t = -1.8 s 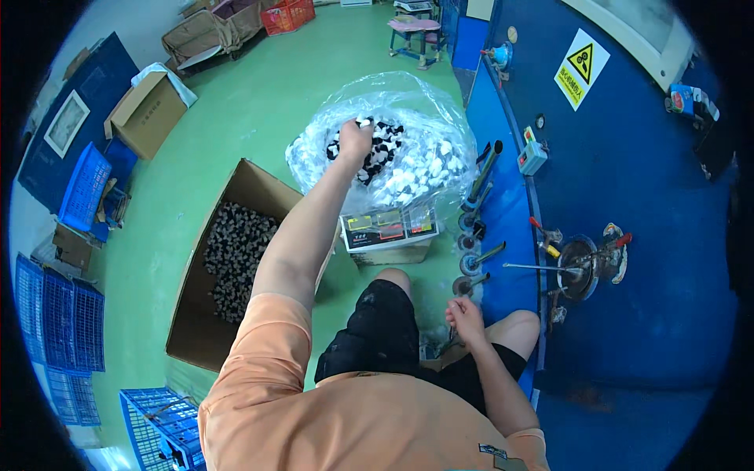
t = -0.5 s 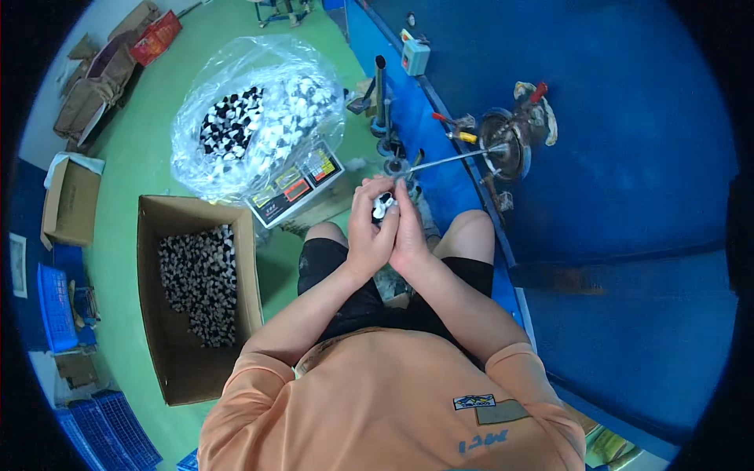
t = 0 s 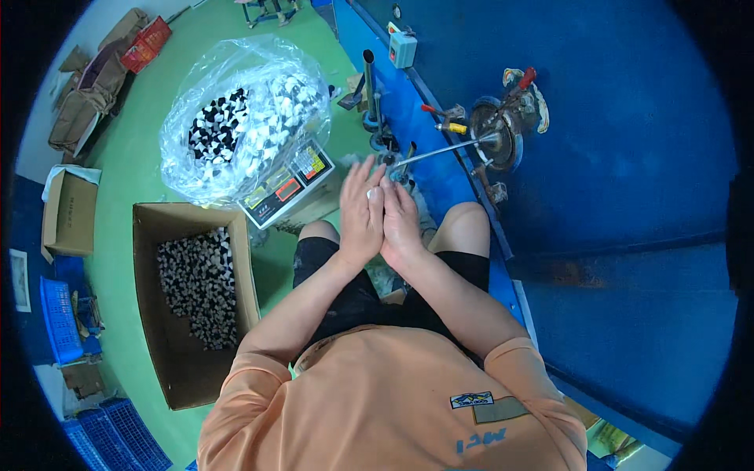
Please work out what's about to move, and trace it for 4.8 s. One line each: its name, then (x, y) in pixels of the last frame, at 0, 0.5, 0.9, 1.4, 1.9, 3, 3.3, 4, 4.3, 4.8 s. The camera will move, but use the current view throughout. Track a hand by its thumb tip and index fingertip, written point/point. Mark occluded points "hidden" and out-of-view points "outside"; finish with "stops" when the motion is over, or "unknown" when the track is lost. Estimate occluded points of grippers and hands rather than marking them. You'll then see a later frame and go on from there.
handful of small black-and-white fabric pieces: (373, 194) (391, 201) (398, 195) (407, 188) (420, 196) (418, 172) (406, 197) (393, 202) (395, 198) (417, 200)
small black-and-white fabric piece: hidden hidden hidden (383, 186) (382, 172) (397, 165) (299, 175) hidden hidden hidden
small black-and-white fabric piece: hidden hidden hidden hidden hidden hidden hidden (386, 200) (388, 190) (386, 172)
left hand: (378, 188)/(377, 166) (356, 173)/(370, 161) (377, 178)/(374, 159) (383, 197)/(386, 178) (377, 175)/(381, 175) (399, 174)/(398, 162) (302, 181)/(302, 173) (378, 198)/(376, 190) (382, 195)/(382, 191) (377, 175)/(375, 169)
right hand: (389, 182)/(376, 181) (400, 184)/(390, 183) (391, 197)/(385, 199) (388, 188)/(386, 186) (412, 181)/(407, 175) (409, 157)/(406, 164) (409, 171)/(399, 178) (395, 181)/(388, 184) (397, 178)/(390, 178) (413, 183)/(406, 181)

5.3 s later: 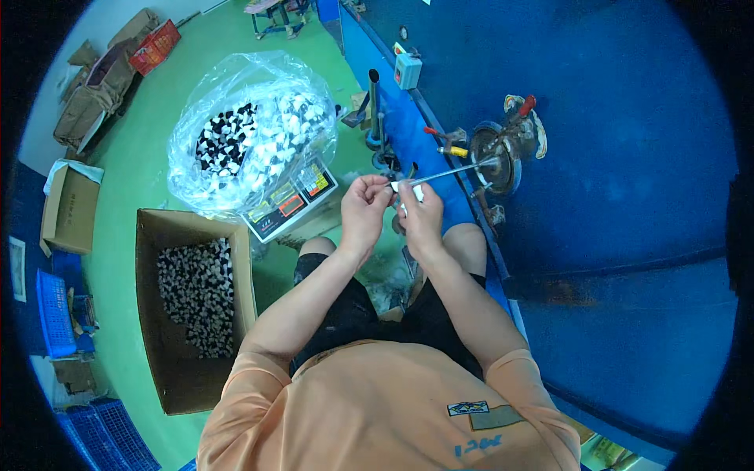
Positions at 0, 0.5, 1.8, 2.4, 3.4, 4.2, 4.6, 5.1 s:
handful of small black-and-white fabric pieces: (412, 200) (415, 200) (409, 223) (419, 200) (391, 229) (409, 222) (411, 209) (405, 223)
small black-and-white fabric piece: hidden hidden hidden hidden (388, 214) (395, 191) (400, 187) hidden
left hand: (387, 190)/(385, 182) (398, 193)/(397, 185) (389, 203)/(388, 183) (398, 195)/(395, 179) (383, 218)/(387, 210) (387, 190)/(387, 183) (394, 191)/(395, 185) (271, 195)/(281, 187)
right hand: (404, 186)/(401, 187) (411, 181)/(406, 189) (414, 200)/(405, 203) (412, 182)/(408, 183) (399, 202)/(384, 204) (414, 196)/(405, 198) (410, 181)/(405, 186) (409, 194)/(395, 202)

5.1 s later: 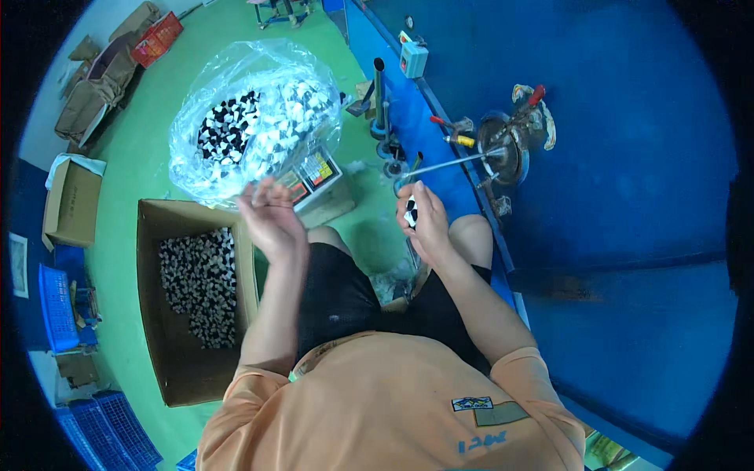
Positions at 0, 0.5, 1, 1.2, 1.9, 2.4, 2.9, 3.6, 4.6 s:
handful of small black-and-white fabric pieces: (410, 213) (398, 212) (410, 212) (410, 206) (416, 196) (405, 205) (403, 216) (411, 201) (390, 213)
small black-and-white fabric piece: hidden (394, 197) (396, 182) (401, 179) (407, 172) (387, 178) (343, 193) (403, 175) hidden
left hand: (275, 183)/(284, 176) (385, 201)/(386, 196) (387, 187)/(390, 184) (394, 184)/(396, 180) (407, 181)/(410, 175) (376, 186)/(375, 180) (326, 193)/(333, 192) (395, 176)/(398, 173) (379, 219)/(378, 212)
right hand: (415, 184)/(400, 192) (407, 187)/(394, 189) (418, 187)/(405, 190) (414, 178)/(406, 185) (418, 170)/(413, 178) (408, 179)/(401, 188) (405, 190)/(397, 199) (414, 176)/(408, 182) (399, 186)/(383, 194)

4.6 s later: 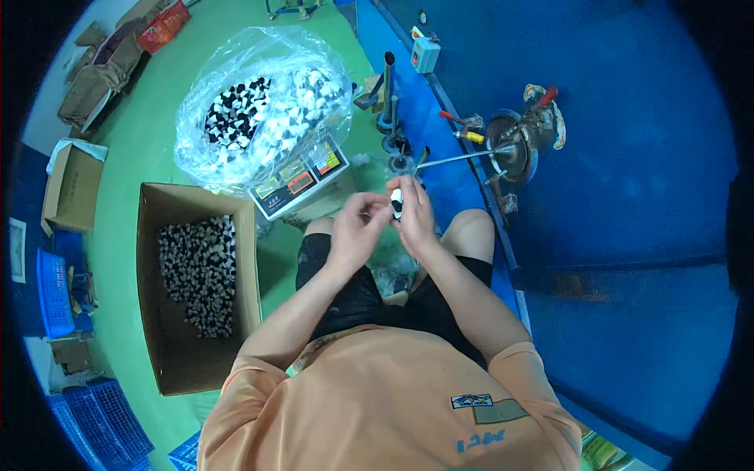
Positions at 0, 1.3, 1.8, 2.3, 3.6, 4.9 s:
handful of small black-and-white fabric pieces: (397, 205) (423, 191) (412, 205) (406, 214) (421, 189) (403, 211)
small black-and-white fabric piece: hidden (414, 167) (208, 194) hidden hidden hidden
left hand: (386, 211)/(385, 203) (411, 175)/(410, 168) (266, 176)/(274, 170) (397, 203)/(398, 195) (414, 179)/(415, 167) (398, 188)/(400, 180)
right hand: (407, 178)/(391, 185) (427, 163)/(420, 168) (429, 174)/(403, 186) (418, 177)/(392, 186) (428, 160)/(421, 168) (408, 187)/(401, 188)

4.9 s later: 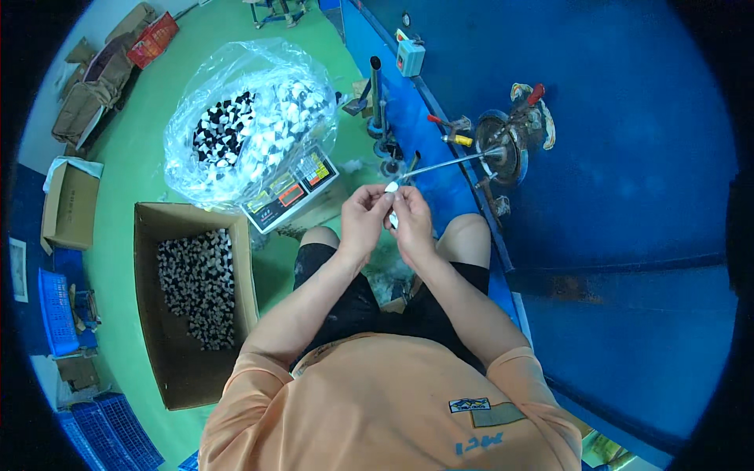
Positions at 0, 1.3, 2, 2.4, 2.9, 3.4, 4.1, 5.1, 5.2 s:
handful of small black-and-white fabric pieces: (394, 219) (411, 213) (412, 197) (403, 205) (391, 222) (393, 223) (408, 216) (409, 207) (402, 211)
small black-and-white fabric piece: (391, 188) (390, 181) (404, 174) (383, 176) hidden hidden hidden hidden hidden
small black-and-white fabric piece: hidden hidden hidden hidden hidden (387, 199) (395, 181) (218, 215) (201, 220)
left hand: (387, 196)/(389, 188) (380, 180)/(387, 177) (399, 182)/(401, 175) (375, 186)/(374, 178) (383, 217)/(385, 212) (380, 200)/(380, 197) (387, 186)/(390, 180) (240, 194)/(246, 182) (298, 193)/(300, 186)
right hand: (398, 195)/(390, 196) (416, 187)/(411, 188) (414, 168)/(408, 174) (410, 174)/(398, 180) (402, 184)/(380, 187) (392, 195)/(389, 198) (413, 189)/(406, 191) (415, 185)/(401, 189) (412, 183)/(396, 188)

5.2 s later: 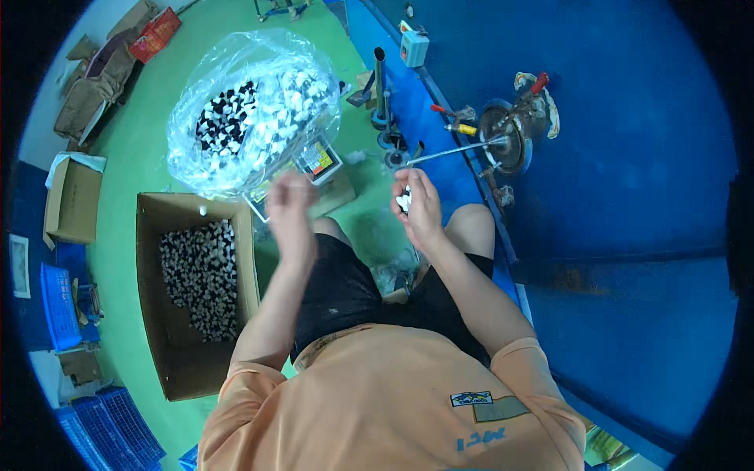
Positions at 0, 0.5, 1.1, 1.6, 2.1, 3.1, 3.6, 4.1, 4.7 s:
handful of small black-and-white fabric pieces: (404, 200) (400, 204) (410, 201) (416, 184) (413, 198) (412, 204) (412, 201) (411, 197) hidden
small black-and-white fabric piece: hidden (388, 184) (396, 170) (407, 163) (265, 167) hidden hidden hidden hidden
small black-and-white fabric piece: hidden hidden hidden hidden hidden (396, 169) (405, 166) (315, 163) hidden
left hand: (299, 182)/(302, 175) (385, 189)/(382, 182) (396, 179)/(391, 162) (405, 173)/(402, 162) (270, 175)/(277, 164) (387, 174)/(388, 171) (401, 172)/(400, 164) (310, 172)/(319, 163) (387, 185)/(386, 179)
right hand: (414, 172)/(398, 177) (403, 184)/(398, 188) (416, 177)/(409, 181) (418, 159)/(413, 163) (420, 166)/(406, 174) (417, 177)/(408, 181) (416, 159)/(411, 166) (421, 165)/(399, 174) (407, 176)/(389, 179)

